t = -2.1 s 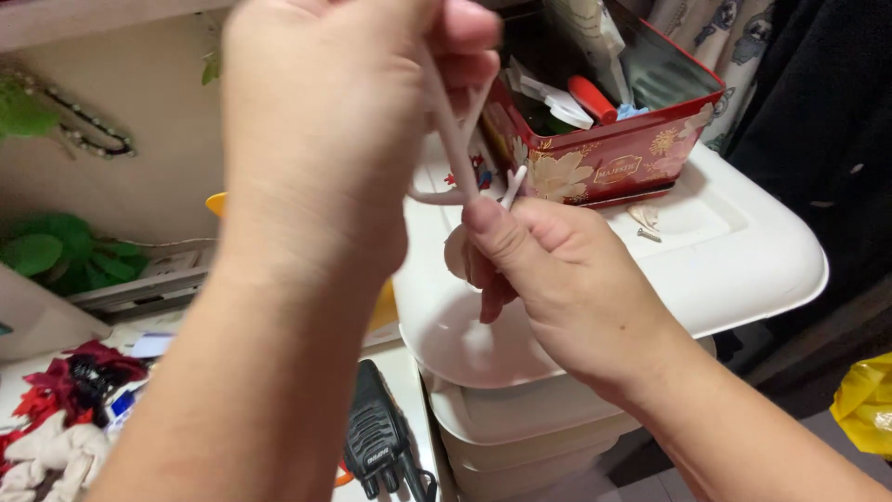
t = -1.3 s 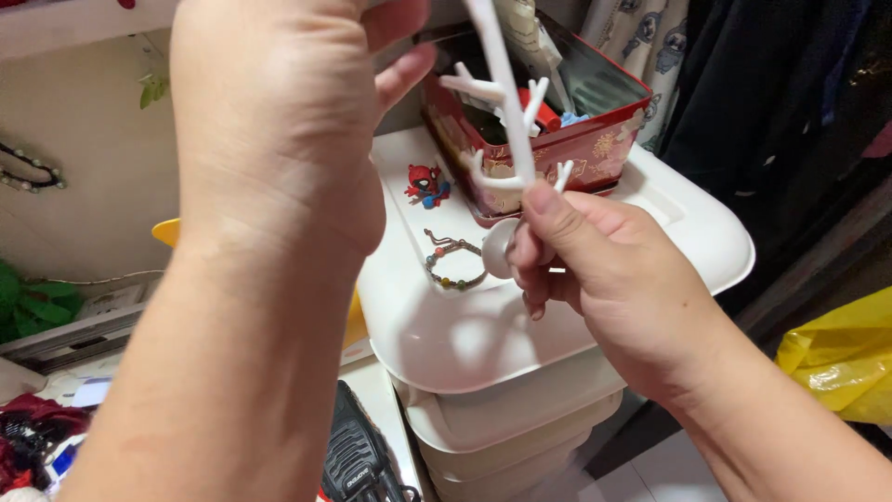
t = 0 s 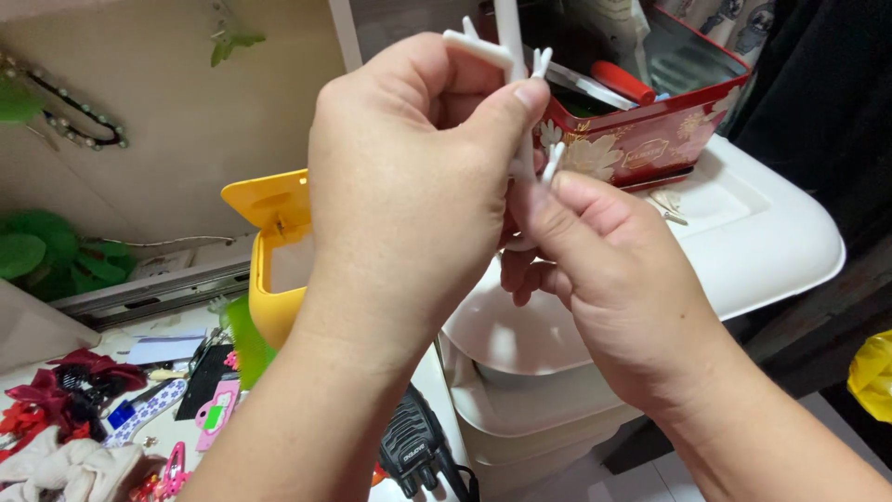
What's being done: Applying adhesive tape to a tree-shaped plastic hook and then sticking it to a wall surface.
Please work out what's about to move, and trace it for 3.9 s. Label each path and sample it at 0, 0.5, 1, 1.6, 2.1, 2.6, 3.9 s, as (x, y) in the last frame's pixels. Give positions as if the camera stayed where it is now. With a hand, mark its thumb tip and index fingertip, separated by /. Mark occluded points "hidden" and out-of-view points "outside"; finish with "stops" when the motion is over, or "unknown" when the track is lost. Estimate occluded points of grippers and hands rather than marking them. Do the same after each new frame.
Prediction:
white tree-shaped plastic hook: (523, 137) (532, 107) (666, 139) (780, 412) hidden hidden hidden
left hand: (533, 81)/(529, 97) (553, 116)/(528, 140) (702, 155)/(676, 202) outside/(836, 463) unknown
right hand: (535, 182)/(496, 226) (542, 177)/(506, 219) (670, 216)/(617, 259) (803, 471)/(702, 476) unknown

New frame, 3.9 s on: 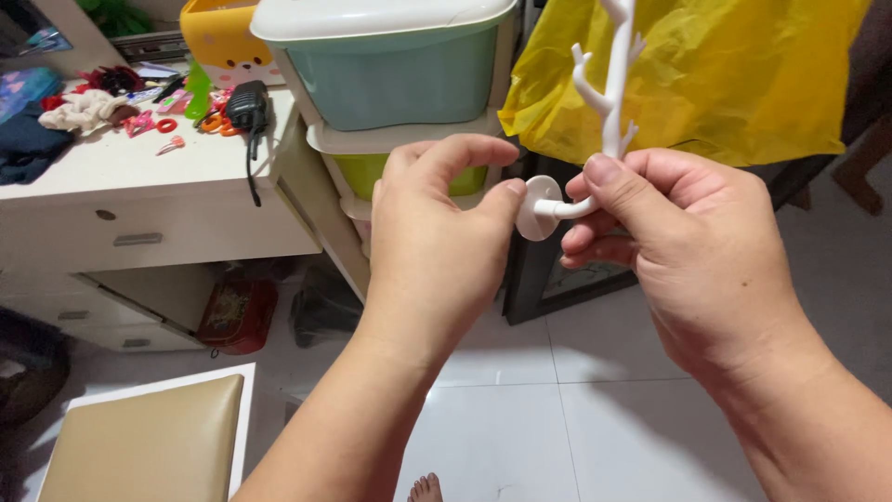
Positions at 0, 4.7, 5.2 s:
white tree-shaped plastic hook: (613, 114) (781, 243) (806, 267)
right hand: (599, 161)/(576, 189) (734, 248)/(701, 256) (753, 269)/(725, 269)

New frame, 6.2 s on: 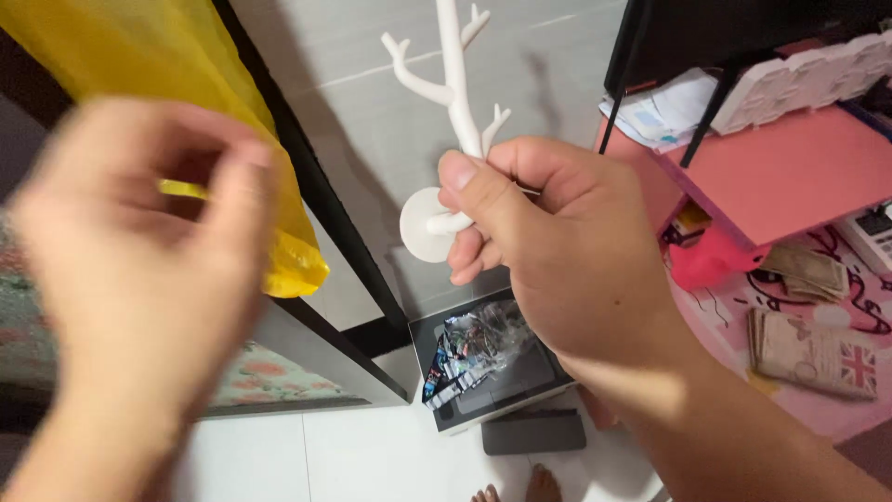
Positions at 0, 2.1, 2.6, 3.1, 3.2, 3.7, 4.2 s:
white tree-shaped plastic hook: (459, 106) hidden hidden outside outside hidden hidden
right hand: (454, 169)/(445, 206) outside unknown

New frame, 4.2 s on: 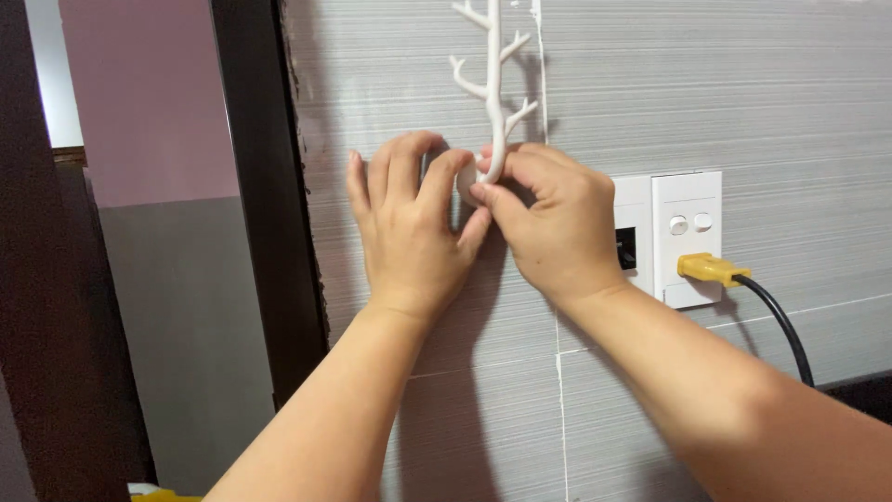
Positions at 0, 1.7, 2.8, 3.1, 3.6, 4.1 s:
white tree-shaped plastic hook: (493, 100) hidden (407, 181) (439, 171) (396, 190) (417, 190)
left hand: (487, 209)/(467, 161) (475, 216)/(450, 154) (436, 203)/(368, 144) (446, 207)/(395, 142) (423, 199)/(388, 173) (443, 195)/(413, 181)

